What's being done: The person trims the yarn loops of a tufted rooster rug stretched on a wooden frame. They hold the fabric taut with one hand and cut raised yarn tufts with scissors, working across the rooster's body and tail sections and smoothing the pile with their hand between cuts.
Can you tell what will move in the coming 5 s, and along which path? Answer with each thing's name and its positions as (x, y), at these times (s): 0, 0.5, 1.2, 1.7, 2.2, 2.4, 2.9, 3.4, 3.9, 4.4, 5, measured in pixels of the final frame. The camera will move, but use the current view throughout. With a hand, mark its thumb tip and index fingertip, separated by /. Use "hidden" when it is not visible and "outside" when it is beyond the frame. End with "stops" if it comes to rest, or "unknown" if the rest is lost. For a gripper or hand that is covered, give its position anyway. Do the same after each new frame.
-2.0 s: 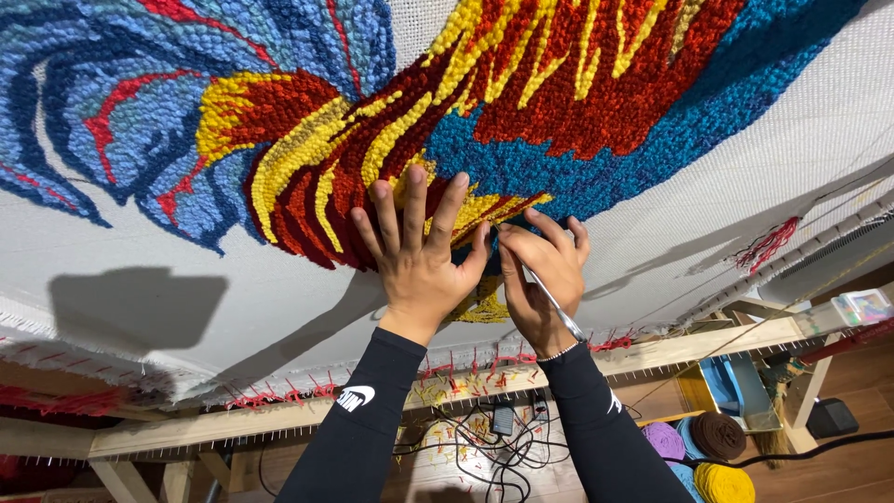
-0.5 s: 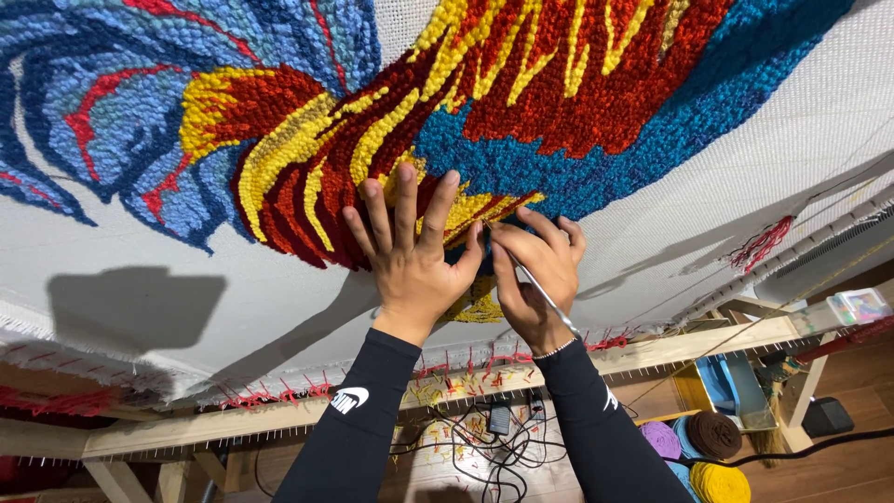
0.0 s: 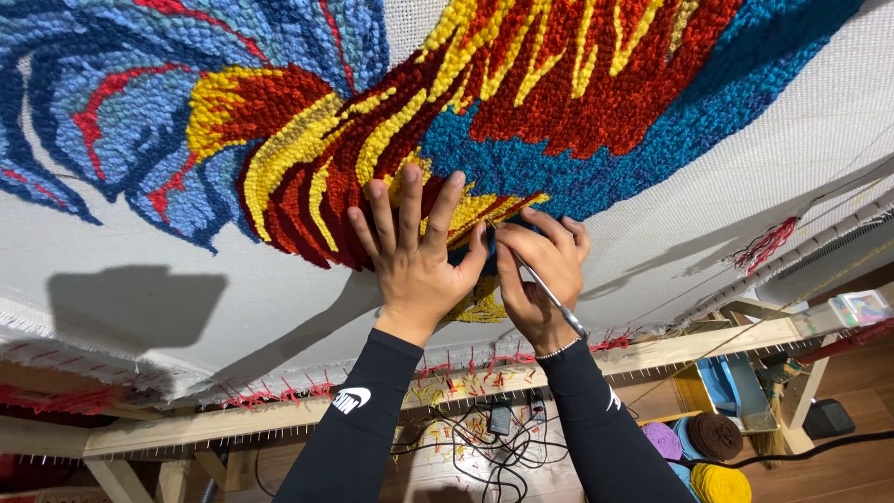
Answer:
small silver scissors: (541, 285) (545, 288) (544, 286) (545, 291) (607, 304) (612, 296) (597, 292) (530, 279) (505, 269) (484, 277) (463, 269)
left hand: (477, 225)/(458, 177) (477, 225)/(457, 177) (479, 224)/(458, 177) (480, 231)/(456, 181) (504, 296)/(494, 244) (496, 303)/(491, 250) (485, 297)/(484, 246) (446, 291)/(438, 276) (416, 267)/(402, 250) (403, 242)/(372, 190) (412, 252)/(390, 199)
right hand: (498, 241)/(499, 235) (503, 246)/(503, 240) (503, 246)/(503, 239) (499, 248)/(500, 240) (560, 269)/(555, 253) (569, 263)/(574, 249) (548, 270)/(556, 261) (469, 286)/(469, 274) (450, 272)/(447, 254) (437, 250)/(434, 235) (426, 241)/(420, 226)

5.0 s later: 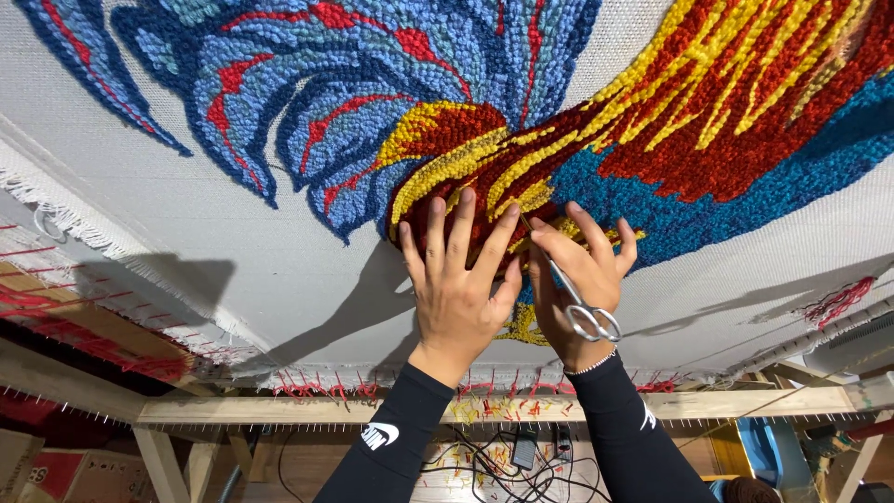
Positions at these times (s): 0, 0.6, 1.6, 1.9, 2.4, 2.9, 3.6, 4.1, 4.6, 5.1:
small silver scissors: (566, 281) (583, 296) (584, 288) (578, 284) (581, 284) (562, 288) (582, 288) (575, 286) (584, 290) (593, 291)
left hand: (515, 259)/(512, 208) (507, 268)/(508, 206) (502, 265)/(508, 210) (502, 267)/(508, 210) (501, 266)/(508, 209) (502, 275)/(512, 219) (505, 279)/(515, 225) (506, 280)/(514, 228) (509, 280)/(509, 236) (513, 259)/(497, 235)
right hand: (530, 251)/(535, 236) (538, 253)/(545, 244) (539, 249)/(548, 241) (536, 247)/(542, 237) (537, 247)/(545, 238) (530, 242)/(529, 235) (539, 251)/(546, 244) (536, 243)/(539, 238) (539, 252)/(547, 244) (550, 254)/(555, 248)

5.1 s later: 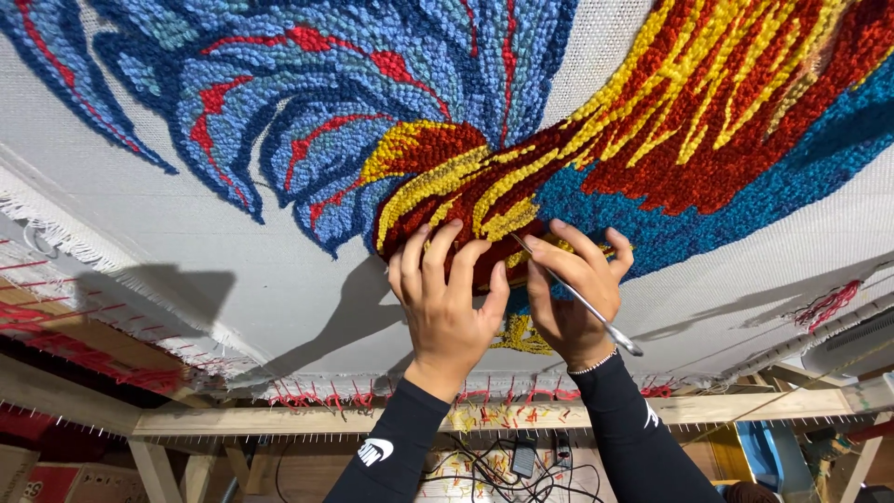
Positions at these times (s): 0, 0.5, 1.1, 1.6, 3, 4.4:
small silver scissors: (576, 295) (592, 298) (589, 292) stops
left hand: (498, 265)/(481, 243) (500, 243)/(489, 236) (502, 262)/(488, 256) (499, 240)/(487, 237) (493, 261)/(482, 255) (499, 268)/(488, 260)

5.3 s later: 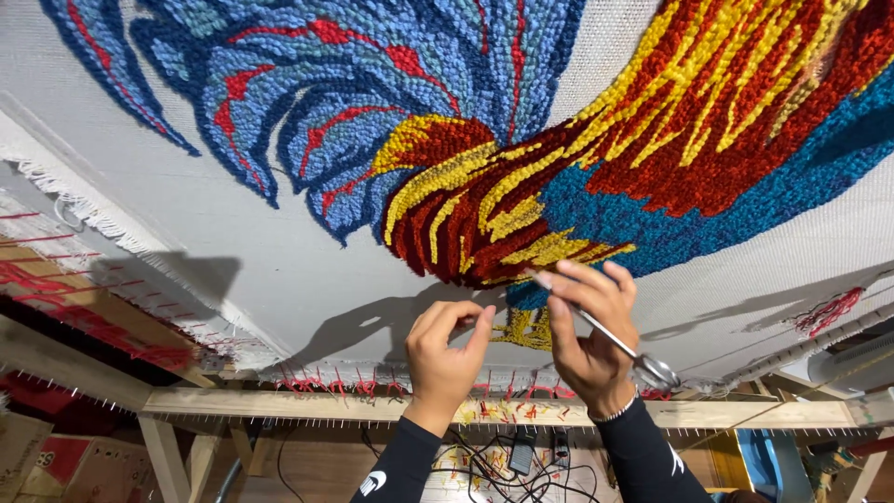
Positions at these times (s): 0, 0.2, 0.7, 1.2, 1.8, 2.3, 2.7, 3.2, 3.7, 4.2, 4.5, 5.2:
small silver scissors: (605, 331) (576, 342) (584, 297) (659, 228) outside outside outside outside outside outside outside outside
left hand: (489, 312)/(477, 311) (491, 313)/(479, 286) (487, 306)/(481, 290) (531, 285)/(522, 266) (514, 229)/(390, 110) (567, 249)/(482, 124) (662, 238)/(617, 96) (556, 177)/(466, 49) (600, 101)/outside (538, 43)/outside outside outside
right hand: (554, 297)/(557, 286) (533, 316)/(533, 309) (518, 303)/(518, 286) (586, 269)/(585, 244) (867, 262)/(822, 230) outside outside outside outside outside outside unknown

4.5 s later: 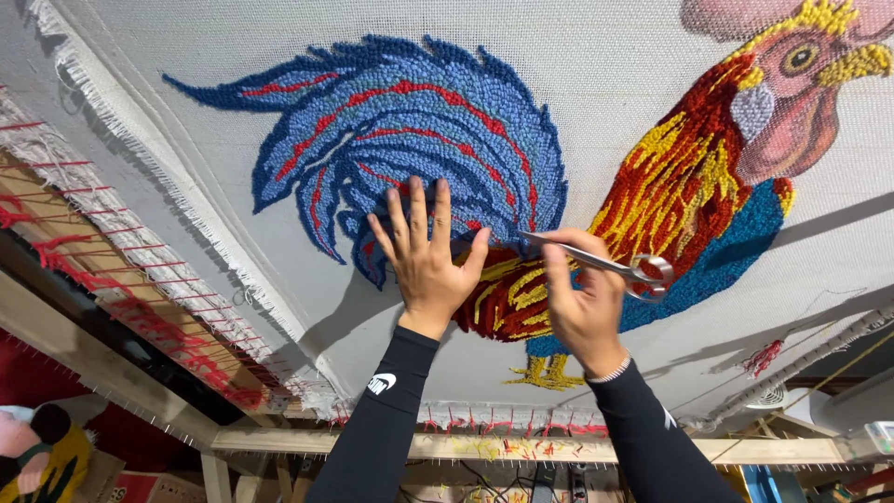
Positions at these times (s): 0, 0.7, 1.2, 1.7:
small silver scissors: (598, 261) (517, 244) (503, 242) (512, 246)
left hand: (486, 230)/(443, 182) (478, 226)/(445, 177) (457, 240)/(454, 178) (480, 223)/(458, 173)
right hand: (549, 252)/(549, 238) (480, 221)/(483, 201) (475, 209)/(472, 196) (480, 214)/(481, 200)

